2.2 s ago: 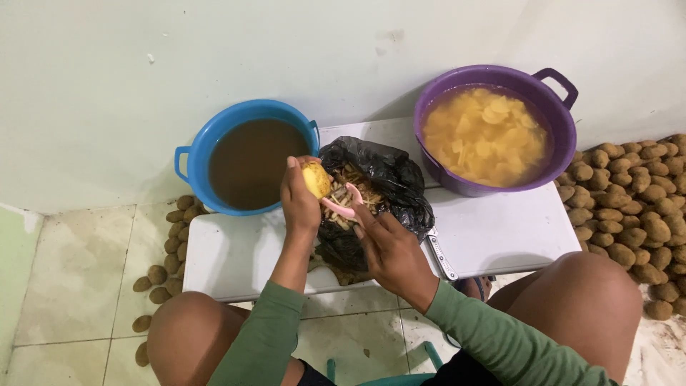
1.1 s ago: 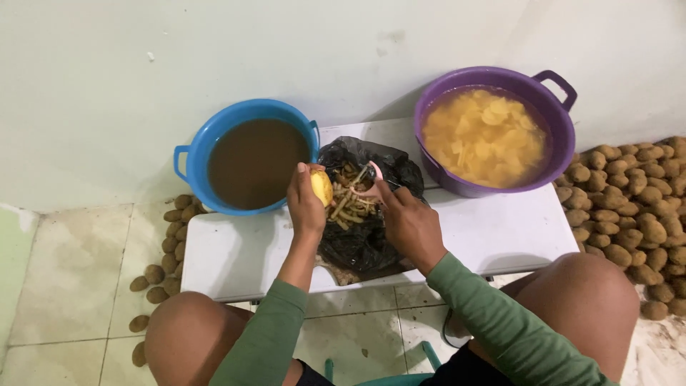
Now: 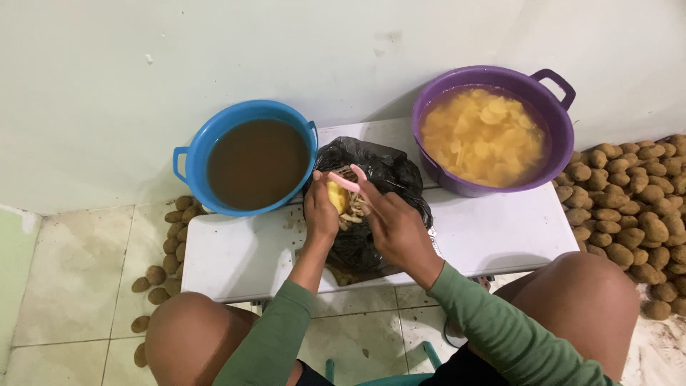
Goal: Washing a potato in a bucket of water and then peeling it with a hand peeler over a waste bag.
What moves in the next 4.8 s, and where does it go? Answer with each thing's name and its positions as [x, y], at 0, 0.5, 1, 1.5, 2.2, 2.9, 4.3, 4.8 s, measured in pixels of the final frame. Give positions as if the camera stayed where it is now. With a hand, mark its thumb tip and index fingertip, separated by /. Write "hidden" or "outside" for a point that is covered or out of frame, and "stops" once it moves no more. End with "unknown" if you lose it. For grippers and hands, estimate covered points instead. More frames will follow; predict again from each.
partly peeled yellow potato: [336, 196] [337, 191] [337, 188] [336, 188] [334, 188] [331, 185] [325, 183] [317, 181]
pink hand peeler: [354, 184] [350, 192] [349, 194] [347, 195] [346, 197] [345, 197] [341, 199] [341, 204]
left hand: [312, 174]/[336, 175] [316, 172]/[345, 175] [313, 173]/[341, 178] [308, 177]/[337, 179] [307, 176]/[338, 179] [303, 174]/[336, 178] [295, 170]/[327, 173] [292, 165]/[320, 172]
right hand: [369, 206]/[362, 182] [361, 220]/[354, 189] [361, 223]/[354, 191] [358, 226]/[352, 193] [356, 227]/[350, 194] [356, 229]/[350, 195] [354, 235]/[347, 200] [352, 237]/[345, 203]

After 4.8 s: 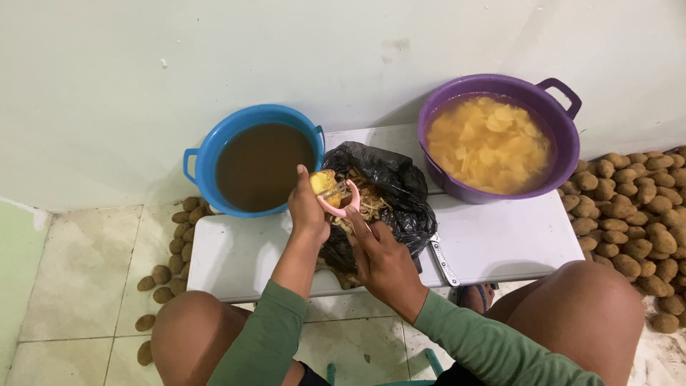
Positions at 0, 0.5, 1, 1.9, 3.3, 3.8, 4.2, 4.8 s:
partly peeled yellow potato: [324, 184] [316, 182] [323, 182] [318, 183] [317, 185] [302, 174] [315, 179] [336, 185]
pink hand peeler: [346, 207] [343, 212] [350, 211] [347, 208] [348, 216] [375, 203] [377, 189] [355, 192]
left hand: [299, 168]/[326, 175] [288, 165]/[326, 173] [306, 167]/[313, 165] [293, 173]/[316, 173] [285, 175]/[311, 177] [271, 158]/[295, 165] [290, 166]/[311, 167] [311, 170]/[347, 176]
right hand: [357, 240]/[350, 207] [355, 245]/[346, 213] [361, 240]/[353, 209] [358, 240]/[353, 207] [353, 250]/[353, 217] [388, 222]/[375, 214] [399, 203]/[386, 186] [370, 221]/[360, 191]

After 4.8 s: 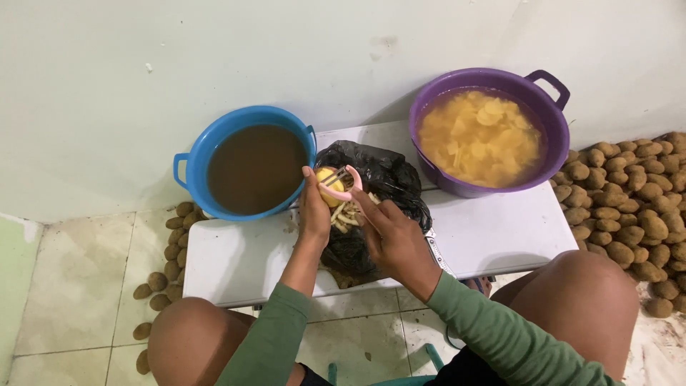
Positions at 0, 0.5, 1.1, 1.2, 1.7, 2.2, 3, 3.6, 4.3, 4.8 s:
partly peeled yellow potato: [329, 184] [327, 182] [287, 171] [296, 172] [327, 183] [339, 191] [328, 183] stops
pink hand peeler: [348, 191] [347, 194] [349, 208] [360, 199] [353, 187] [354, 187] [345, 195] stops
left hand: [304, 171]/[340, 175] [305, 167]/[337, 172] [254, 157]/[292, 155] [266, 158]/[300, 156] [298, 169]/[333, 171] [321, 168]/[328, 169] [310, 165]/[316, 169] [298, 167]/[322, 174] [304, 161]/[327, 168] [300, 166]/[320, 171]
right hand: [364, 220]/[354, 190] [362, 226]/[351, 196] [362, 235]/[352, 211] [372, 226]/[362, 203] [368, 216]/[359, 186] [365, 217]/[357, 185] [357, 227]/[350, 193] stops

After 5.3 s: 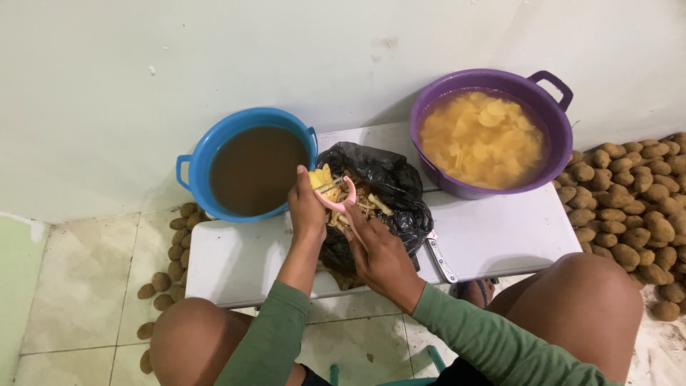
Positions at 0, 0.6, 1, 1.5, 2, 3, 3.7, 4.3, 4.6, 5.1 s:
partly peeled yellow potato: [322, 182] [315, 179] [313, 180] [313, 179] [291, 173] [334, 184] [328, 181] [294, 172] [311, 175] [333, 187]
pink hand peeler: [343, 202] [342, 205] [340, 207] [340, 207] [342, 215] [355, 187] [352, 191] [345, 206] [367, 196] [365, 179]
left hand: [299, 168]/[325, 176] [292, 169]/[318, 177] [287, 170]/[312, 177] [286, 167]/[310, 176] [260, 159]/[288, 169] [310, 165]/[343, 169] [304, 164]/[330, 165] [263, 158]/[294, 161] [290, 156]/[306, 161] [314, 169]/[331, 170]
right hand: [353, 236]/[350, 201] [353, 240]/[349, 206] [352, 241]/[347, 206] [353, 240]/[349, 206] [354, 245]/[347, 216] [369, 217]/[361, 188] [364, 221]/[355, 191] [357, 236]/[349, 209] [390, 217]/[374, 200] [375, 201]/[367, 176]

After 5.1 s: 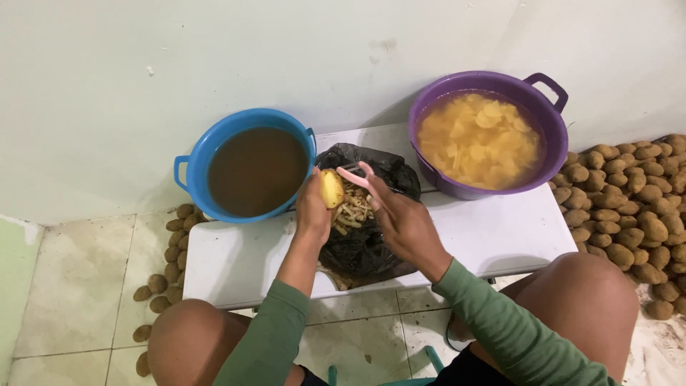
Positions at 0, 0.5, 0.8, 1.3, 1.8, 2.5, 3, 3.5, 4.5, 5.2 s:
partly peeled yellow potato: [331, 188] [338, 196] [335, 196] [331, 189] [326, 182] [323, 182] [299, 174] [314, 179] [331, 183] [312, 179]
pink hand peeler: [363, 180] [354, 191] [351, 194] [347, 194] [349, 198] [345, 197] [346, 208] [373, 188] [350, 188] [341, 198]
left hand: [313, 170]/[330, 171] [317, 177]/[322, 173] [308, 177]/[329, 182] [297, 175]/[322, 185] [299, 168]/[325, 174] [300, 165]/[328, 180] [273, 158]/[303, 172] [290, 161]/[314, 170] [306, 167]/[323, 166] [285, 174]/[304, 175]
right hand: [374, 202]/[366, 176] [363, 219]/[356, 188] [361, 224]/[355, 192] [357, 228]/[351, 194] [358, 229]/[353, 196] [355, 229]/[350, 196] [355, 238]/[349, 210] [393, 209]/[381, 186] [363, 219]/[357, 189] [353, 230]/[346, 198]

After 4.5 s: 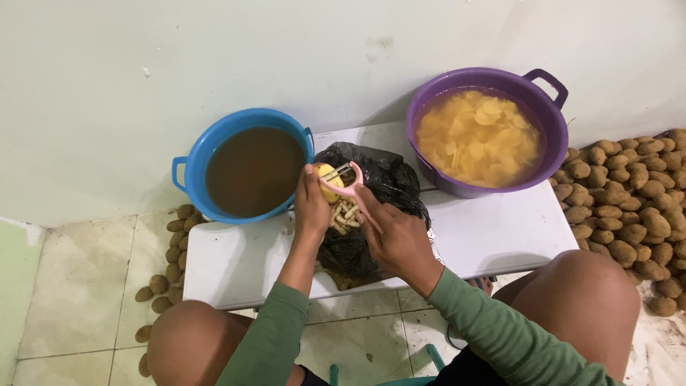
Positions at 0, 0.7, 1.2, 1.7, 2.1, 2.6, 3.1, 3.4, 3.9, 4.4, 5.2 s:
partly peeled yellow potato: [329, 182] [310, 178] [287, 177] [320, 178] [327, 185] [337, 189] [335, 189] [333, 184] [332, 183] [329, 183] [318, 179]
pink hand peeler: [348, 188] [340, 198] [349, 192] [366, 185] [358, 180] [351, 186] [348, 190] [346, 191] [347, 193] [346, 195] [339, 201]
left hand: [303, 167]/[322, 165] [283, 173]/[303, 174] [260, 168]/[288, 172] [298, 161]/[316, 158] [303, 169]/[333, 165] [320, 172]/[340, 172] [314, 175]/[330, 169] [310, 176]/[330, 171] [305, 176]/[329, 177] [303, 173]/[337, 180] [289, 171]/[315, 175]
right hand: [361, 218]/[355, 188] [351, 230]/[344, 198] [362, 226]/[356, 197] [382, 210]/[376, 185] [379, 203]/[369, 177] [367, 215]/[359, 185] [359, 224]/[352, 192] [359, 225]/[351, 191] [359, 228]/[353, 194] [356, 231]/[351, 196] [351, 237]/[345, 203]

